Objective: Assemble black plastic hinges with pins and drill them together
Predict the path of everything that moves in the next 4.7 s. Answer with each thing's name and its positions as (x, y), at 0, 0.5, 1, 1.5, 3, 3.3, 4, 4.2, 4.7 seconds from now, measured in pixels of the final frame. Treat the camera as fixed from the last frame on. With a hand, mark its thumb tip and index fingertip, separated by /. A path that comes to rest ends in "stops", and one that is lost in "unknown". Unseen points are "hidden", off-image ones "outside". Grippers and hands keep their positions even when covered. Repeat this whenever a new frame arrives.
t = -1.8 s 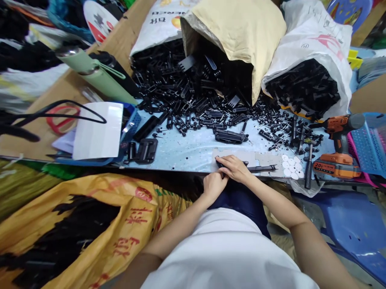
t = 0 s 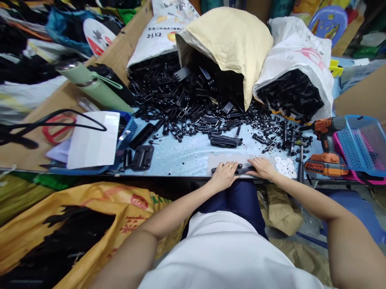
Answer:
black plastic hinge: (240, 169) (238, 177) (244, 234) (231, 159) (220, 139) stops
black plastic hinge: hidden hidden hidden hidden (240, 143) (232, 159) (239, 163) (240, 163) (240, 159)
small black hinge link: hidden hidden hidden hidden hidden (150, 131) (228, 161) (231, 162) (233, 163)
left hand: (237, 174)/(236, 163) (232, 167)/(224, 173) (221, 217)/(236, 220) (240, 168)/(237, 152) unknown
right hand: (244, 174)/(247, 165) (250, 187)/(256, 180) (236, 226)/(229, 212) (242, 133)/(236, 131) (236, 154)/(240, 148) (233, 168)/(233, 158) (236, 157)/(233, 148) (240, 160)/(237, 149) (239, 165)/(234, 151)

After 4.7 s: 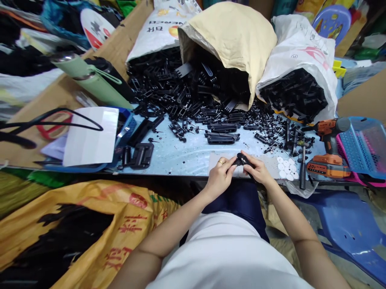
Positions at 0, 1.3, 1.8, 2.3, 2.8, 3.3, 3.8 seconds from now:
black plastic hinge: (242, 160) (231, 166) (220, 164) (220, 166) (221, 167) (226, 166) (226, 162)
black forked hinge arm: hidden (287, 132) (274, 137) (244, 173) (241, 170) (241, 167) (249, 166)
small black hinge link: (235, 163) hidden hidden hidden hidden hidden (220, 168)
left hand: (233, 165)/(236, 156) (228, 171)/(239, 169) (227, 165)/(230, 160) (237, 173)/(235, 164) (235, 173)/(233, 164) (237, 174)/(235, 164) (198, 129)/(199, 128)
right hand: (242, 166)/(237, 151) (285, 132)/(279, 132) (279, 140)/(281, 136) (241, 177)/(245, 173) (239, 170)/(242, 168) (242, 168)/(246, 165) (254, 138)/(254, 138)

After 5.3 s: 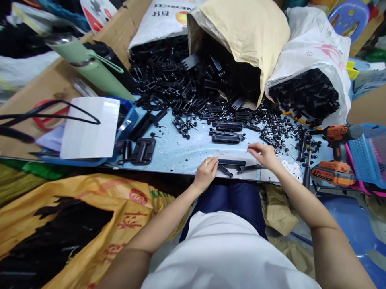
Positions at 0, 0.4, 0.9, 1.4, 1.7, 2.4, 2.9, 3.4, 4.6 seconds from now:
black plastic hinge: (231, 165) (236, 166) (242, 173) (256, 218) (232, 161) (227, 147) stops
black plastic hinge: hidden hidden hidden hidden hidden (236, 110) (252, 162) (248, 163) (235, 167)
small black hinge link: hidden hidden hidden hidden hidden (178, 121) (181, 127) (238, 161) hidden
left hand: (216, 162)/(220, 160) (230, 168)/(231, 161) (239, 170)/(229, 169) (242, 220)/(255, 193) (235, 165)/(236, 156) (181, 122)/(174, 123) (184, 129)/(182, 128) (241, 163)/(242, 154) (235, 170)/(243, 167)
right hand: (249, 148)/(246, 147) (244, 165)/(239, 162) (253, 182)/(262, 175) (259, 185)/(242, 170) (240, 120)/(239, 117) (234, 111)/(234, 105) (252, 173)/(244, 173) (250, 156)/(241, 150) (303, 139)/(308, 140)

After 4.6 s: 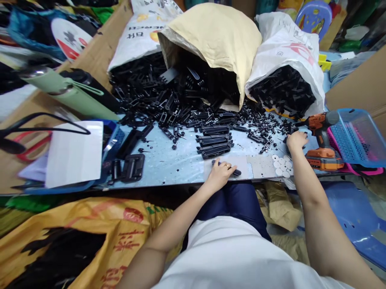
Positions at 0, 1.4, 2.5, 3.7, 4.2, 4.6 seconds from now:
black plastic hinge: (227, 169) (222, 171) (218, 169) (228, 171) (230, 172) (235, 225)
black forked hinge arm: (289, 138) (243, 172) (246, 170) hidden hidden hidden
left hand: (228, 172)/(234, 167) (234, 173)/(231, 161) (204, 165)/(204, 166) (228, 177)/(224, 164) (232, 176)/(227, 165) (219, 211)/(226, 209)
right hand: (288, 131)/(294, 131) (243, 173)/(247, 169) (247, 134)/(244, 134) (235, 175)/(231, 165) (239, 175)/(237, 166) (255, 214)/(249, 212)

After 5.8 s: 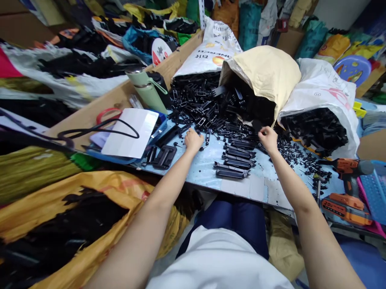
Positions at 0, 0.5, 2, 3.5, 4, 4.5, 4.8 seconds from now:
black plastic hinge: (258, 128) (266, 188) (249, 190) (252, 196) stops
small black hinge link: (200, 135) (209, 142) (241, 185) hidden hidden hidden hidden
left hand: (200, 136)/(193, 134) (216, 145)/(213, 139) (242, 191)/(239, 179) (251, 193)/(255, 190) (259, 212)/(258, 191) (259, 207)/(257, 193) (259, 206)/(257, 193)
right hand: (260, 132)/(259, 135) (266, 196)/(269, 188) (283, 165)/(283, 159) (268, 210)/(271, 207) (263, 208)/(268, 206) (266, 206)/(269, 204) (267, 203)/(269, 202)

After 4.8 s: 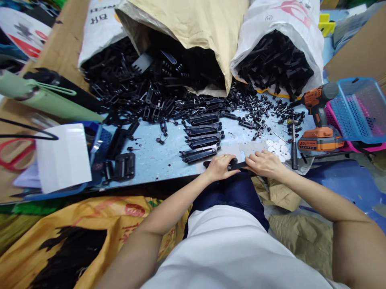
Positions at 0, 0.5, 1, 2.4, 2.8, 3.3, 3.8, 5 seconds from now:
black plastic hinge: (229, 165) (229, 165) (226, 164) (226, 161) (227, 162) (241, 161) (237, 164) (207, 162)
left hand: (239, 170)/(235, 160) (243, 169)/(240, 156) (242, 121)/(247, 122) (211, 159)/(215, 162) (214, 165)/(218, 159) (240, 166)/(238, 156) (233, 169)/(227, 163) (217, 168)/(213, 150)
right hand: (244, 165)/(248, 163) (246, 164)/(250, 161) (253, 151)/(255, 149) (240, 156)/(238, 154) (242, 161)/(238, 157) (243, 165)/(240, 157) (244, 171)/(255, 164) (301, 116)/(318, 111)

